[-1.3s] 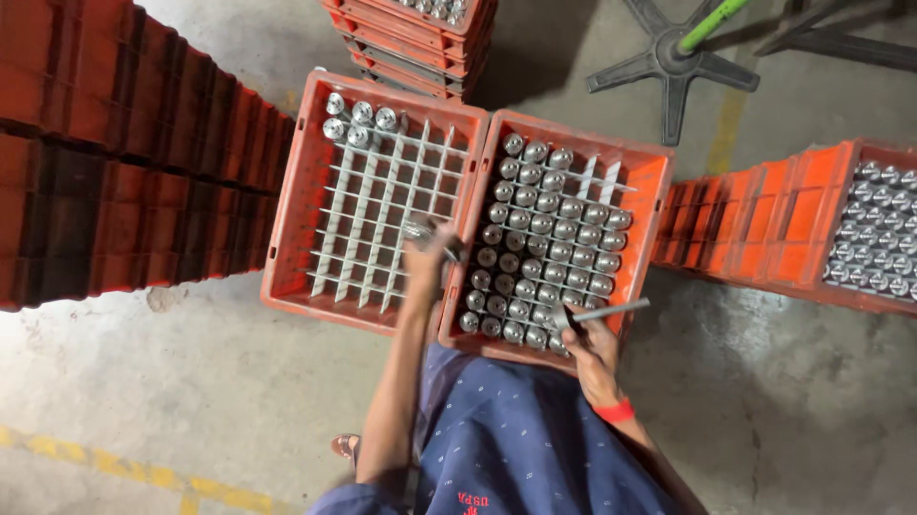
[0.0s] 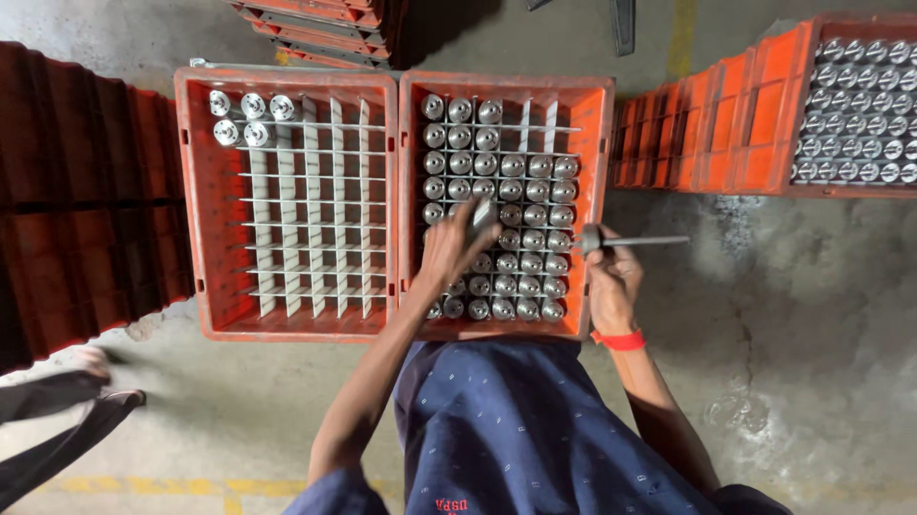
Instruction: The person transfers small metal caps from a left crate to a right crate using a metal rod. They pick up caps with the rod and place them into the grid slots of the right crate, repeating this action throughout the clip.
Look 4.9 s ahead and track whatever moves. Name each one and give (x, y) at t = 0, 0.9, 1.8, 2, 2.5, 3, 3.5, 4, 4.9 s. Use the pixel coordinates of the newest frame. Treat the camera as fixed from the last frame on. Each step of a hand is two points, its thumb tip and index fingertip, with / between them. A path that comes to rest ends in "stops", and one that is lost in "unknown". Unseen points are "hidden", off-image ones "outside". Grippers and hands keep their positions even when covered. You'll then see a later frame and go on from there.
metal rod tool with cylindrical head: (625, 240) (627, 262) (557, 274) (553, 286) (620, 235) (599, 257) (597, 261) (557, 237) (623, 227)
shiny metal cap: (484, 215) (507, 141) stops
shiny metal cap: (282, 106) (289, 107) (491, 304) (494, 317) (507, 119) (512, 111) stops
shiny metal cap: (256, 133) (256, 133) (256, 133) (256, 133) (256, 133) (256, 133) (248, 134) (462, 265) (519, 130)
left hand: (500, 230)/(477, 193) (324, 98)/(287, 80) (516, 310)/(511, 286) (518, 325)/(514, 295) (515, 127)/(509, 80) (361, 154)/(340, 121) (293, 132)/(254, 112) (484, 265)/(479, 243) (525, 148)/(521, 103)
right hand: (587, 253)/(596, 224) (598, 282)/(605, 249) (528, 307)/(528, 264) (526, 324)/(524, 282) (587, 249)/(596, 223) (566, 274)/(572, 247) (565, 280)/(571, 254) (524, 271)/(526, 234) (590, 243)/(597, 217)

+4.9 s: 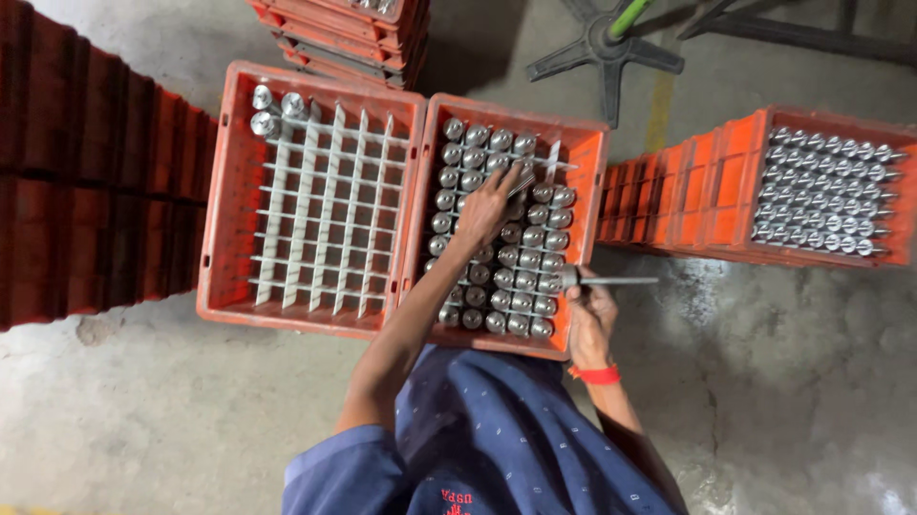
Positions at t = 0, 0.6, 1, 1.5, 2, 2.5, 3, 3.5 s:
metal rod tool with cylindrical head: (602, 280) (588, 308) (595, 299) (549, 281) (530, 303) (600, 287) (584, 308) (577, 306)
shiny metal cap: (521, 176) (542, 185) stops
shiny metal cap: (264, 124) (264, 124) (248, 143) (430, 267) (481, 327) (535, 178) (558, 177) (558, 177)
shiny metal cap: (292, 104) (292, 104) (292, 104) (292, 104) (292, 104) (292, 104) (292, 104) (287, 122)
left hand: (519, 199)/(519, 160) (343, 186)/(324, 143) (294, 137)/(269, 132) (460, 274)/(446, 267) (492, 346)/(491, 321) (526, 198)/(524, 163) (371, 188)/(358, 163) (320, 134)/(287, 109)
right hand: (571, 293)/(579, 269) (559, 323)/(565, 299) (566, 315)/(570, 291) (520, 306)/(523, 278) (503, 338)/(501, 304) (567, 300)/(577, 274) (552, 320)/(557, 299) (546, 320)/(553, 299)

